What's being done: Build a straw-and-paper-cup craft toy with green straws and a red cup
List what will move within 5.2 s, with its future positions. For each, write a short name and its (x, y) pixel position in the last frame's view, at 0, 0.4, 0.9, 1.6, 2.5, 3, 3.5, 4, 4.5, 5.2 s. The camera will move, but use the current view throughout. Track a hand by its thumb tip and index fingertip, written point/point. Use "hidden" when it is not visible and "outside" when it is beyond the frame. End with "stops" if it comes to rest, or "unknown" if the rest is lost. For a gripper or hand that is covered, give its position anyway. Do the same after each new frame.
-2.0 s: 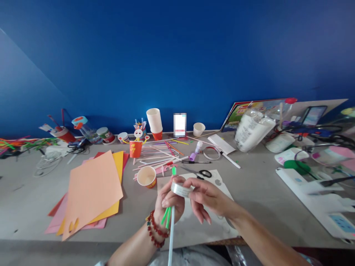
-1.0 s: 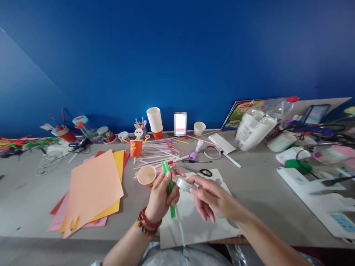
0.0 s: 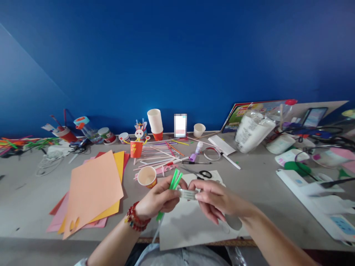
roll of clear tape: (189, 194) (186, 194) (184, 194) (183, 193) (183, 194) (180, 188) stops
left hand: (181, 191)/(183, 190) (181, 191)/(179, 188) (180, 191)/(177, 189) (175, 188)/(174, 188) (172, 189)/(172, 186) (172, 179)/(175, 178) (172, 177)/(175, 178) (173, 179)/(176, 179) stops
right hand: (194, 195)/(190, 200) (188, 194)/(186, 198) (186, 194)/(185, 199) (188, 196)/(182, 197) (188, 195)/(185, 197) (186, 193)/(181, 194) (185, 190)/(176, 189) (185, 188)/(179, 192) (186, 188)/(182, 192) (188, 188)/(178, 192)

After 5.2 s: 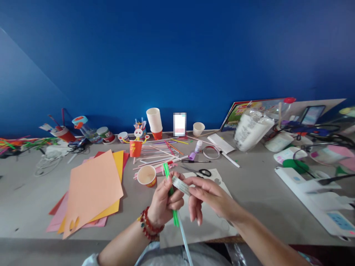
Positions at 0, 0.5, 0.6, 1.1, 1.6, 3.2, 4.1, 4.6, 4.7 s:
roll of clear tape: (182, 186) (183, 187) (183, 186) (183, 185) (182, 187) (192, 189) (190, 183) stops
left hand: (172, 177)/(178, 177) (174, 180)/(178, 181) (173, 177)/(178, 179) (174, 177)/(179, 180) (174, 178)/(179, 182) (182, 191)/(184, 190) (179, 182)/(177, 186) (178, 185)/(177, 189) (179, 186)/(177, 190)
right hand: (188, 186)/(177, 191) (188, 188)/(179, 192) (189, 190)/(178, 189) (188, 191)/(180, 190) (188, 193)/(178, 191) (203, 186)/(199, 181) (187, 195)/(190, 189) (187, 187)/(184, 181) (187, 187)/(185, 184)

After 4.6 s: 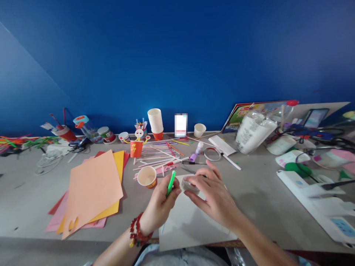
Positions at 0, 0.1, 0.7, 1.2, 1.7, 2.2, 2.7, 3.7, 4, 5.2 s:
bundle of green and pale blue straws: (169, 189) (170, 189) (171, 192) (176, 195) (177, 196) (182, 200) (170, 188) (168, 181) (168, 182) (175, 188)
roll of clear tape: (191, 185) (192, 184) (203, 183) (201, 184) (199, 181) (190, 169) (193, 167) (188, 172) (190, 174) (191, 173)
left hand: (179, 187)/(178, 191) (180, 188)/(178, 192) (172, 177)/(182, 190) (180, 184)/(184, 192) (182, 186)/(188, 192) (189, 192)/(197, 196) (175, 175)/(178, 181) (175, 170)/(174, 172) (173, 174)/(173, 178) (180, 178)/(183, 185)
right hand: (188, 189)/(185, 183) (188, 189)/(186, 186) (197, 182)/(196, 186) (195, 182)/(194, 185) (193, 180)/(193, 183) (181, 168)/(181, 171) (185, 163)/(187, 167) (181, 173)/(178, 168) (180, 174)/(180, 172) (183, 172)/(182, 177)

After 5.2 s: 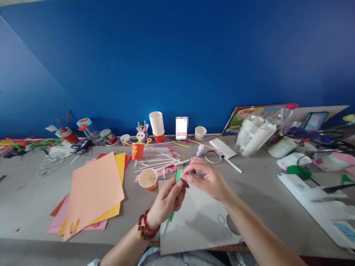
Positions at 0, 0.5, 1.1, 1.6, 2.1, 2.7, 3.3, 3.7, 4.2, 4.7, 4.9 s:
left hand: (181, 180)/(184, 187) (182, 180)/(183, 186) (179, 177)/(180, 191) (177, 178)/(180, 191) (178, 179)/(181, 190) (177, 180)/(180, 190) (178, 180)/(180, 189) (174, 177)/(177, 192) (173, 176)/(175, 192) (173, 176)/(176, 183) (173, 180)/(175, 179)
right hand: (184, 174)/(184, 179) (184, 173)/(185, 177) (184, 173)/(185, 178) (181, 175)/(178, 170) (180, 175)/(173, 169) (181, 176)/(176, 168) (181, 176)/(175, 170) (179, 177)/(179, 176) stops

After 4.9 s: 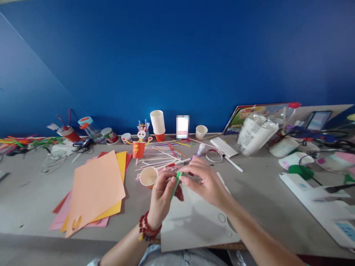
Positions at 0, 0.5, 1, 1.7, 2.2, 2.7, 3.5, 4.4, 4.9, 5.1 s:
bundle of green and pale blue straws: (174, 190) (175, 192) (174, 192) (175, 186) (174, 182) (174, 183) (176, 183) stops
roll of clear tape: (191, 177) (192, 178) (193, 178) (195, 177) (189, 178) (187, 177) (189, 176) (190, 177) (190, 185) (192, 188)
left hand: (174, 178)/(176, 178) (179, 179)/(178, 179) (181, 181)/(178, 182) (181, 186)/(181, 173) (175, 180)/(178, 167) (174, 181)/(177, 170) (177, 178)/(179, 171) (177, 177)/(178, 176) (176, 180)/(179, 178) (176, 181)/(181, 180)
right hand: (181, 176)/(180, 177) (183, 179)/(181, 174) (184, 178)/(182, 177) (184, 174)/(185, 176) (184, 178)/(181, 163) (182, 179)/(183, 172) (183, 176)/(183, 174) (183, 174)/(185, 176) (188, 173)/(186, 174) (187, 176)/(183, 170)

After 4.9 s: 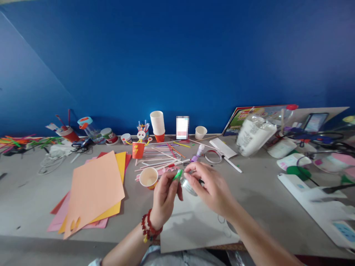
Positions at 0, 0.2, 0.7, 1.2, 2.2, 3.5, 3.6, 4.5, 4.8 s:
bundle of green and pale blue straws: (174, 185) (176, 186) (177, 188) (173, 186) (176, 187) (177, 194) (177, 193) (176, 197) (178, 198)
roll of clear tape: (190, 185) (192, 189) (194, 193) (188, 185) (190, 178) stops
right hand: (188, 174)/(186, 175) (187, 177)/(184, 170) (184, 173)/(185, 179) (183, 183)/(192, 183) (184, 175)/(193, 182) (185, 178)/(190, 182) (184, 178)/(190, 182) (187, 179)/(191, 180) (188, 179)/(192, 182)

